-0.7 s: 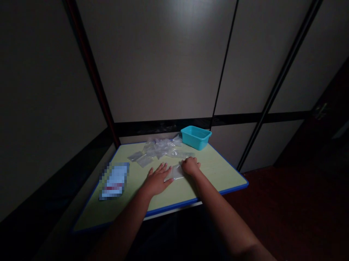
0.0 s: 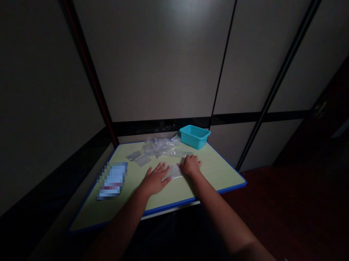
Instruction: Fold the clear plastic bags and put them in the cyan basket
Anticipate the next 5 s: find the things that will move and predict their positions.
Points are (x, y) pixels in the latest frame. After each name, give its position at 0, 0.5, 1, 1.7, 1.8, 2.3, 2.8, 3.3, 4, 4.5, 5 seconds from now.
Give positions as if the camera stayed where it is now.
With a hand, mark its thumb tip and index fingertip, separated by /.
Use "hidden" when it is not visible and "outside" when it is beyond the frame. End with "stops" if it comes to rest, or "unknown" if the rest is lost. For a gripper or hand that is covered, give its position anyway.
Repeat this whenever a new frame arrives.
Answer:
right hand: (179, 163)/(186, 159) (178, 162)/(185, 160) (183, 160)/(183, 163) (179, 163)/(181, 163) (180, 163)/(181, 163) (180, 162)/(180, 161) (183, 160)/(182, 159) (179, 164)/(180, 164) (177, 162)/(180, 168) (178, 162)/(179, 164) (179, 159)/(181, 161)

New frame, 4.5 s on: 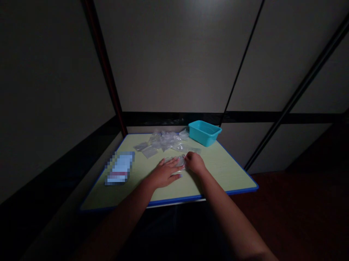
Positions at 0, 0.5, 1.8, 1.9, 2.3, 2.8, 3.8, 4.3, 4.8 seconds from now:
cyan plastic basket: (204, 133) (204, 133) (204, 133) (204, 133) (201, 133) (204, 135) (191, 136) (178, 151) (179, 156)
folded clear plastic bag: (178, 164) (179, 161) (201, 153) (201, 153) (200, 156) (199, 156) (201, 167) (207, 169) (216, 157)
left hand: (180, 176)/(185, 167) (180, 176)/(184, 168) (190, 134)/(188, 131) (191, 127)/(188, 125) (195, 122)/(191, 121) (199, 126)/(195, 126) (178, 129)/(177, 130) (162, 147)/(162, 145) (164, 153)/(162, 149)
right hand: (185, 157)/(186, 160) (186, 154)/(187, 157) (208, 142)/(208, 144) (207, 142)/(207, 145) (204, 145)/(204, 146) (204, 145)/(204, 146) (208, 149)/(207, 153) (210, 148)/(211, 152) (221, 138)/(223, 141)

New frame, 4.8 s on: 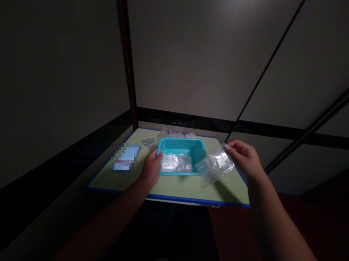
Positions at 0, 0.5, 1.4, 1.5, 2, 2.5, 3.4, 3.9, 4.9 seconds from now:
folded clear plastic bag: (216, 165) (211, 155) (177, 161) (178, 161) (172, 165) (176, 162) (178, 164) (174, 165) (177, 167)
right hand: (225, 147)/(226, 150) (218, 138)/(221, 141) (179, 148)/(181, 147) (182, 147)/(185, 147) (180, 159)/(181, 161) (180, 149)/(182, 152) (185, 156)/(188, 156) (180, 167)/(174, 170) (178, 169)/(170, 173)

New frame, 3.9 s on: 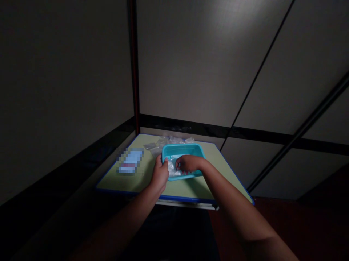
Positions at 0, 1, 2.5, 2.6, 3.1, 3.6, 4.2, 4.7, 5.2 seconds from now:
cyan plastic basket: (183, 161) (184, 163) (186, 162) (186, 162) (186, 162) (187, 162) (214, 176) (236, 169) (223, 157)
folded clear plastic bag: (177, 167) (179, 169) (179, 167) (178, 167) (180, 167) (181, 166) (209, 178) (230, 169) (219, 157)
left hand: (168, 157)/(167, 154) (171, 157)/(168, 154) (171, 154)/(170, 154) (171, 154)/(171, 154) (171, 153)/(171, 153) (172, 154)/(171, 153) (194, 165)/(194, 163) (191, 165)/(191, 163) (185, 163)/(187, 158)
right hand: (182, 169)/(176, 172) (180, 171)/(173, 175) (183, 166)/(177, 166) (183, 167)/(176, 167) (183, 160)/(177, 162) (202, 158)/(205, 156) (233, 173)/(229, 170) (255, 169)/(252, 169) (238, 156)/(237, 157)

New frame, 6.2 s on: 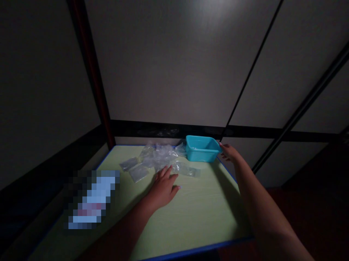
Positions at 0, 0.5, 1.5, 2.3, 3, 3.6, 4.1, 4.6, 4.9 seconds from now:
large crinkled clear plastic bag: (186, 170) (186, 170) (181, 165) (183, 210) (178, 192) (183, 188) (185, 176) (180, 184) (183, 185)
left hand: (177, 187)/(179, 176) (172, 178)/(173, 170) (173, 173)/(173, 164) (180, 176)/(186, 177) (174, 171)/(167, 169) (170, 168)/(170, 165) (171, 171)/(166, 170) (169, 173)/(164, 175) (161, 169)/(159, 166)
right hand: (218, 144)/(220, 147) (192, 163)/(195, 162) (195, 162)/(196, 161) (196, 183)/(185, 166) (186, 168)/(186, 160) (189, 172)/(185, 160) (196, 166)/(194, 151) (189, 168)/(190, 164) (194, 161)/(194, 164)

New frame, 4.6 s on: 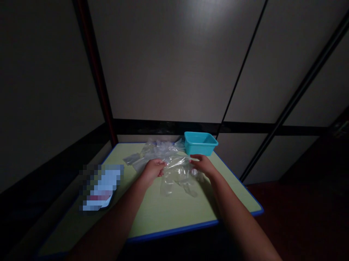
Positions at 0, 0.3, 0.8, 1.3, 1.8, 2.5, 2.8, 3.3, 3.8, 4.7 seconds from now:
large crinkled clear plastic bag: (180, 174) (183, 174) (188, 182) (186, 179) (184, 180) (182, 188) (183, 177) (175, 146) (175, 164) (189, 187)
left hand: (170, 164)/(165, 166) (162, 161)/(161, 158) (183, 185)/(182, 169) (178, 175)/(178, 167) (177, 172)/(178, 168) (175, 168)/(177, 166) (171, 156)/(175, 156) (156, 149)/(166, 143) (153, 144)/(165, 152) (189, 191)/(186, 174)
right hand: (188, 160)/(189, 156) (192, 153)/(192, 156) (188, 162)/(190, 162) (196, 178)/(191, 178) (198, 191)/(191, 180) (196, 168)/(191, 166) (194, 152)/(188, 152) (188, 119)/(176, 122) (196, 143)/(190, 140) (205, 195)/(204, 179)

